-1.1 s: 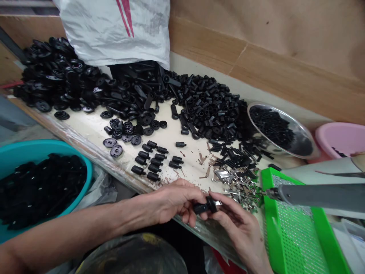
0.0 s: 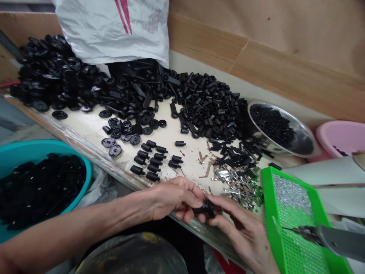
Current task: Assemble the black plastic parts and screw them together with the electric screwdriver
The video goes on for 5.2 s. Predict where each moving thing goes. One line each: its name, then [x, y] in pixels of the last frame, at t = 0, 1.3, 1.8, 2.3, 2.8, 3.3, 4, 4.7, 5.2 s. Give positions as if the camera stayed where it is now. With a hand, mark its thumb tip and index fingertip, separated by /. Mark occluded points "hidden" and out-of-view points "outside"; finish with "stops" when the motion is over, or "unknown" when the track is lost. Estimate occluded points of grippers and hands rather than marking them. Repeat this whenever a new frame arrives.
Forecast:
black plastic cylinder with round cap: [206, 209] [213, 212] [218, 226] outside outside outside [199, 236] [205, 227] [203, 223]
left hand: [205, 206]/[205, 201] [212, 203]/[207, 205] [217, 210]/[212, 219] outside outside outside [193, 239]/[194, 234] [202, 232]/[203, 234] [201, 226]/[199, 230]
right hand: [214, 216]/[210, 200] [217, 219]/[215, 202] [223, 233]/[222, 215] outside outside [217, 273]/[225, 251] [207, 238]/[203, 215] [210, 232]/[207, 206] [214, 219]/[207, 205]

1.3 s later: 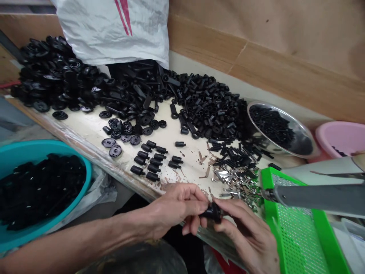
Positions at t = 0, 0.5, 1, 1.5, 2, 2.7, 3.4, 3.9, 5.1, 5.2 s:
black plastic cylinder with round cap: [213, 212] [218, 226] outside outside outside [198, 236] [204, 228] [203, 224] [204, 220] [205, 220]
left hand: [212, 203]/[207, 206] [216, 210]/[211, 219] outside outside outside [193, 239]/[194, 235] [202, 233]/[203, 234] [200, 226]/[199, 230] [201, 222]/[207, 229] [201, 221]/[207, 230]
right hand: [217, 219]/[215, 202] [223, 233]/[222, 215] outside outside [216, 273]/[225, 251] [207, 238]/[202, 215] [209, 233]/[207, 206] [214, 219]/[207, 205] [215, 216]/[212, 211] [216, 217]/[213, 210]

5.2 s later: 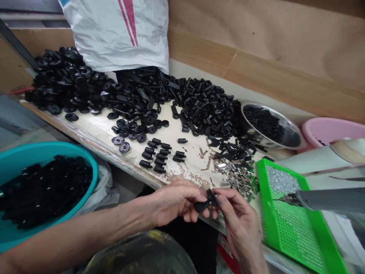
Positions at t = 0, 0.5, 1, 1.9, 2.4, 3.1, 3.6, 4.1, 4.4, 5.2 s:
left hand: [206, 199]/[211, 206] [210, 204]/[209, 207] [209, 204]/[208, 204] [212, 209]/[207, 201] [209, 205]/[208, 209] [208, 200]/[208, 199] [211, 199]/[206, 201] [209, 198]/[206, 200] [209, 198]/[206, 199] [206, 193]/[204, 195]
right hand: [218, 198]/[216, 193] [218, 198]/[216, 195] [216, 199]/[213, 196] [215, 206]/[213, 193] [214, 211]/[211, 197] [217, 202]/[210, 194] [217, 196]/[212, 191] [215, 197]/[210, 191] [214, 203]/[211, 190] [213, 207]/[210, 194]

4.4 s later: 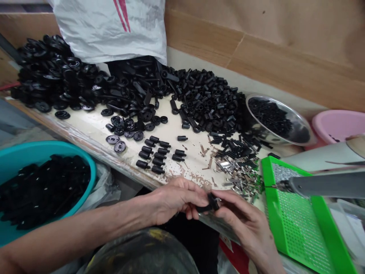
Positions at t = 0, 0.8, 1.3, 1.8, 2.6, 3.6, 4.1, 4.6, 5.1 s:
black plastic cylinder with round cap: [210, 204] [207, 204] [211, 202] [213, 208] [212, 201] [210, 187] [208, 190] [207, 192] [206, 198]
left hand: [211, 203]/[208, 204] [208, 200]/[206, 200] [211, 200]/[208, 198] [213, 197]/[208, 219] [212, 194]/[214, 205] [206, 186]/[210, 193] [205, 189]/[207, 193] [204, 192]/[204, 198] [202, 195]/[204, 193]
right hand: [216, 208]/[213, 194] [215, 212]/[212, 199] [214, 209]/[213, 197] [218, 216]/[217, 201] [216, 210]/[216, 198] [216, 196]/[212, 179] [216, 197]/[211, 182] [211, 199]/[208, 185] [212, 204]/[206, 189]

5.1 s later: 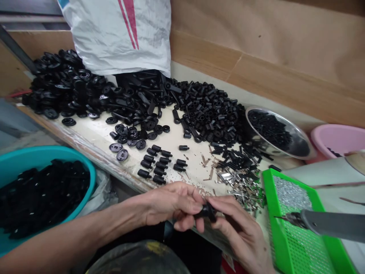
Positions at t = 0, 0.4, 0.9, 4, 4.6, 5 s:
black plastic cylinder with round cap: [208, 212] [209, 215] [212, 207] [238, 173] [247, 203] [237, 196]
black plastic handle with ring end: hidden hidden hidden [202, 140] [213, 181] [220, 188]
left hand: [204, 209]/[206, 207] [206, 208]/[207, 214] [208, 207]/[209, 210] [204, 138]/[200, 140] [221, 191]/[219, 189] [226, 195]/[225, 197]
right hand: [214, 218]/[208, 203] [215, 222]/[210, 208] [213, 215]/[214, 200] [251, 182]/[250, 178] [258, 213]/[260, 209] [247, 207]/[247, 200]

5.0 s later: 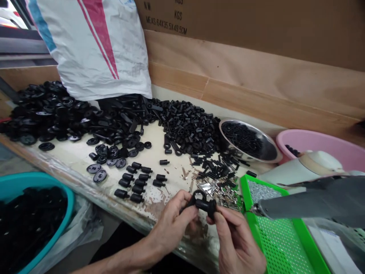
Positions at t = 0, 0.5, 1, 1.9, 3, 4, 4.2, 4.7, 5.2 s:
black plastic cylinder with round cap: [208, 207] [203, 204] [201, 205] [221, 231] [245, 243] [246, 241] [247, 241] [244, 244] [245, 240]
black plastic handle with ring end: [193, 201] [192, 208] [193, 210] [212, 233] [235, 246] [237, 242] [238, 242] [236, 249] [234, 248]
gray electric screwdriver: [314, 202] [314, 202] [314, 202] [314, 202] [355, 204] outside outside outside [348, 197]
left hand: [197, 207]/[198, 210] [198, 213]/[199, 196] [194, 215]/[197, 192] [225, 230]/[219, 217] [253, 241]/[245, 251] [250, 240]/[251, 250] [253, 239]/[251, 250] [249, 238]/[245, 249] [250, 234]/[244, 242]
right hand: [217, 218]/[217, 211] [209, 213]/[208, 208] [202, 213]/[206, 197] [267, 248]/[290, 231] [288, 194]/[283, 189] [287, 218]/[290, 204] [280, 217]/[286, 212] [302, 193]/[297, 186] [285, 192]/[278, 192]

